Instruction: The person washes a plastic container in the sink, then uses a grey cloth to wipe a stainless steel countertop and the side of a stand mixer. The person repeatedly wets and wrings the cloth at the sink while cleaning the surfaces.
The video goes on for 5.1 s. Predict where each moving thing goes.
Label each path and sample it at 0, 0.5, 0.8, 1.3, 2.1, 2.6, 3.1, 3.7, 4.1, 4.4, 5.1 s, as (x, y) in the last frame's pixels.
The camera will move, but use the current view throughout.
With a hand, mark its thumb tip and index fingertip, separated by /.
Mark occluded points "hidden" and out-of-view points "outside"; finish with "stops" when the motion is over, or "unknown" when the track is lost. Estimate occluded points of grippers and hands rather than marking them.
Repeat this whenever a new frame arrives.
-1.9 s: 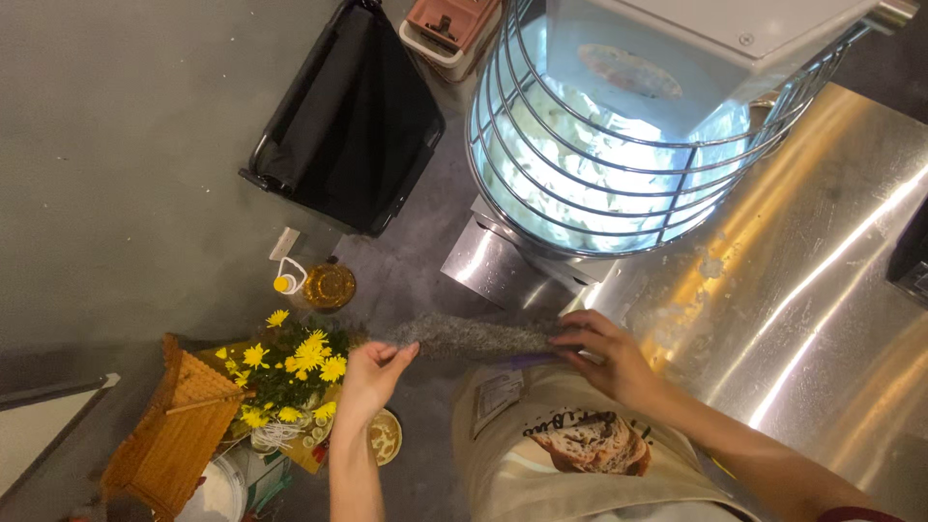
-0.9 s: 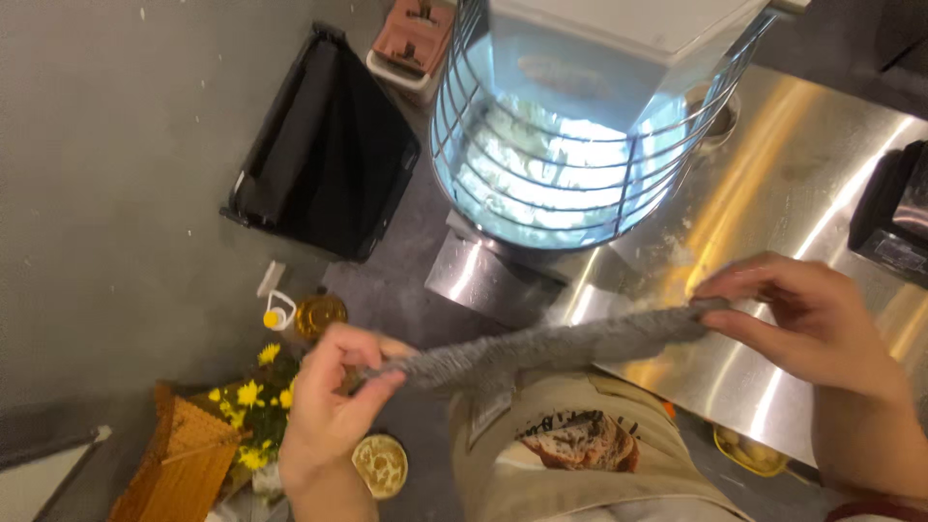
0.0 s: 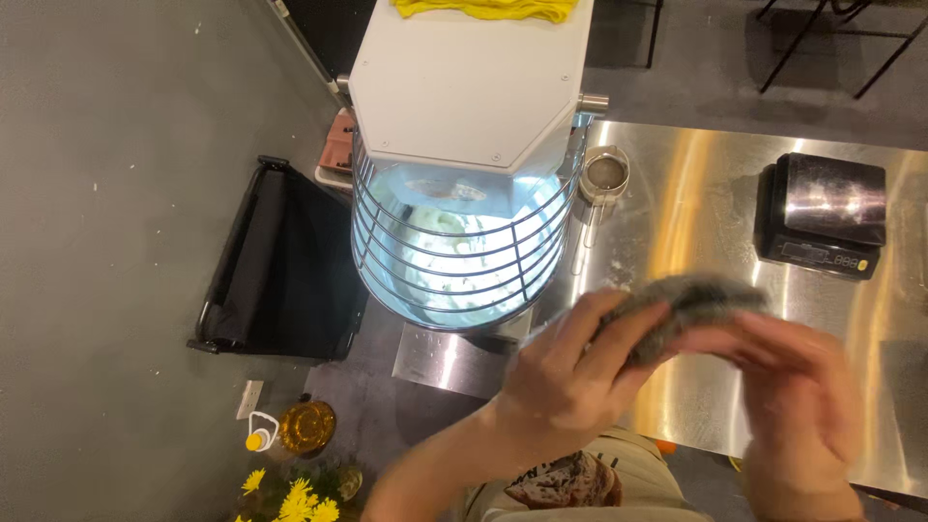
grey cloth: (684, 307) (670, 356) (713, 287) outside outside outside hidden hidden hidden hidden hidden
left hand: (663, 368)/(659, 307) (644, 373)/(639, 299) (539, 312)/(561, 258) (518, 15)/outside (492, 114)/(497, 56) (553, 459)/(596, 450) outside outside outside outside outside
right hand: (782, 378)/(754, 313) (686, 370)/(670, 340) (731, 266)/(720, 250) outside outside (729, 365)/(749, 343) outside outside outside outside outside

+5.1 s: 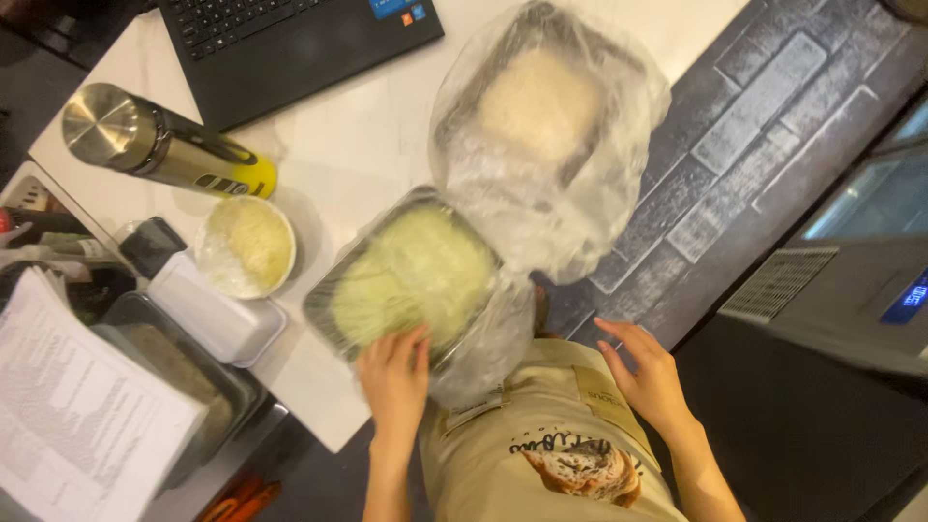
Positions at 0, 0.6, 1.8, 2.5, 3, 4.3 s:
plastic-bagged tray of pale dough: (539, 116) (539, 116) (534, 137) (533, 122) (534, 104) (564, 117)
left hand: (427, 342)/(421, 329) (474, 255)/(474, 231) (524, 141)/(517, 137) (529, 125)/(523, 118) (545, 86)/(544, 67) (908, 376)/outside
right hand: (602, 348)/(601, 321) (599, 168)/(598, 127) (591, 94)/(596, 82) (593, 79)/(599, 66) (629, 29)/(634, 23) outside

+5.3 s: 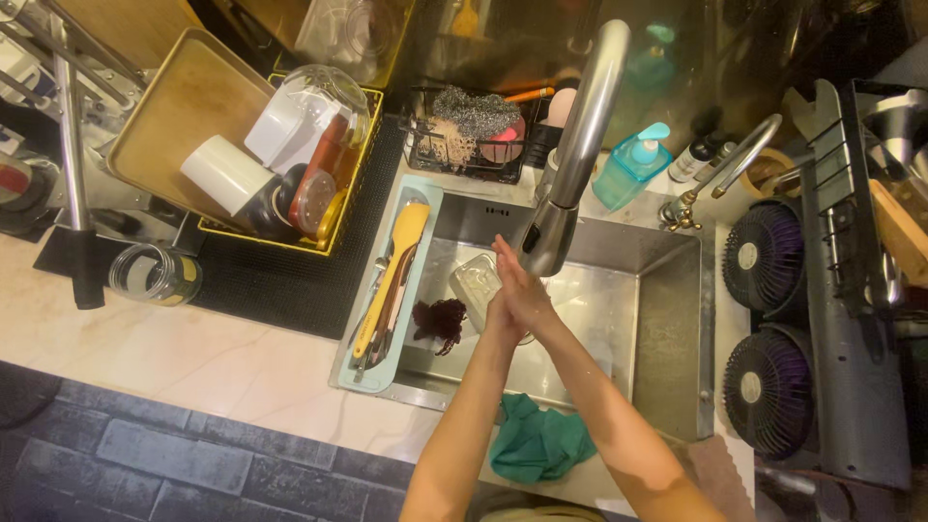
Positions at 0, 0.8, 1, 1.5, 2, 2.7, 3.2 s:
left hand: (513, 270)/(526, 262) (581, 389)/(601, 356) (544, 368)/(544, 339) outside outside outside outside
right hand: (505, 260)/(509, 236) (670, 331)/(628, 318) (608, 350)/(587, 334) (399, 427)/(385, 412) outside outside outside

